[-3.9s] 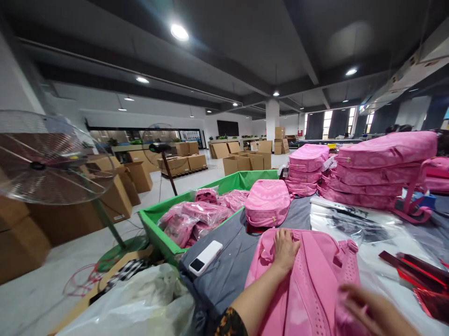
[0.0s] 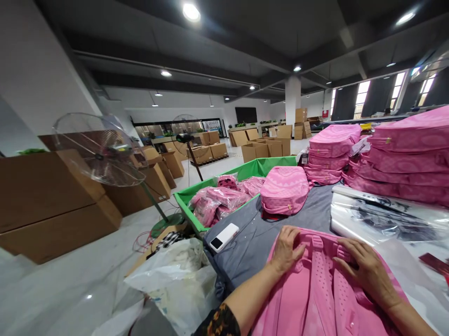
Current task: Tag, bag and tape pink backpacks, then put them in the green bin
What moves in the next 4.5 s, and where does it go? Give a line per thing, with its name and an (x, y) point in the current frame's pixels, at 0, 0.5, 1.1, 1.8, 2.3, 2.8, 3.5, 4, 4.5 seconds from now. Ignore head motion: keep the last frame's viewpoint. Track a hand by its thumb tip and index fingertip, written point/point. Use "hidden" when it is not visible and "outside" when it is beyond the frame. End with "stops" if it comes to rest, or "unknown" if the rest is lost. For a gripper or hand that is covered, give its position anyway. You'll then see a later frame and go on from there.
pink backpack: (324, 289) outside (331, 296) (326, 283) (317, 271) (329, 289) (333, 301) (332, 298) (333, 322)
left hand: (304, 244)/(304, 233) (302, 248)/(306, 251) (334, 262)/(325, 237) (332, 253)/(329, 238) (330, 254)/(327, 237) (326, 240)/(325, 229) outside (333, 325)/(330, 294) outside/(334, 322)
right hand: (337, 255)/(336, 240) (337, 262)/(336, 257) (345, 239)/(338, 231) (345, 237)/(339, 232) (289, 222)/(290, 218) (306, 265)/(296, 256) (333, 263)/(323, 260) outside outside

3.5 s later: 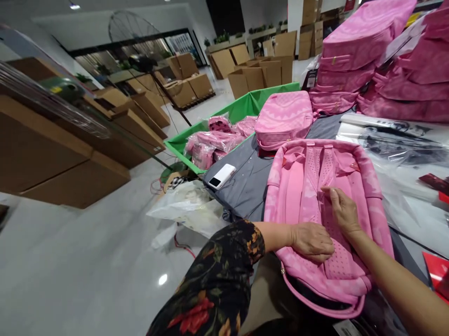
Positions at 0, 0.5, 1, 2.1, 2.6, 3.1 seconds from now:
pink backpack: (324, 217) (323, 214) (321, 229) (318, 202) (319, 207) (317, 241)
clear plastic bag: hidden hidden hidden (388, 164) (414, 164) (347, 207)
left hand: (329, 258)/(320, 257) (321, 231)/(322, 212) (316, 256)/(322, 229) (335, 219)/(334, 193) (349, 214)/(341, 191) (300, 207)/(290, 220)
right hand: (332, 190)/(320, 188) (311, 282)/(307, 278) (304, 272)/(295, 266) (392, 154)/(392, 163) (382, 137)/(382, 152) (334, 186)/(342, 199)

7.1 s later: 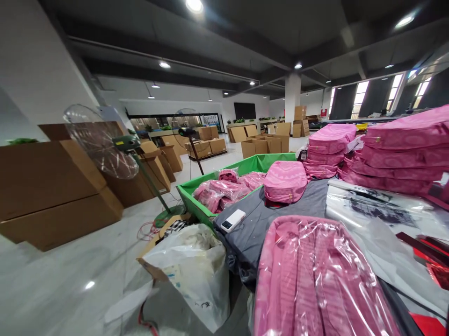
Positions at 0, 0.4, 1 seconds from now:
clear plastic bag: hidden (319, 254) (314, 267)

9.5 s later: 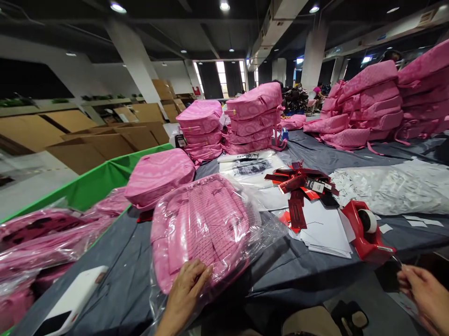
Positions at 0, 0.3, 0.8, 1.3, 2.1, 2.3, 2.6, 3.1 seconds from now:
strip of clear tape: (396, 259) (333, 253) (225, 243) hidden hidden hidden hidden hidden
left hand: (212, 267)/(201, 285) (210, 264)/(204, 285) (213, 264)/(210, 277) (214, 263)/(212, 274) (183, 277)/(183, 281) (181, 280)/(185, 284) stops
right hand: (396, 257)/(400, 264) (315, 256)/(319, 268) (229, 244)/(232, 246) (230, 258)/(234, 249) unknown

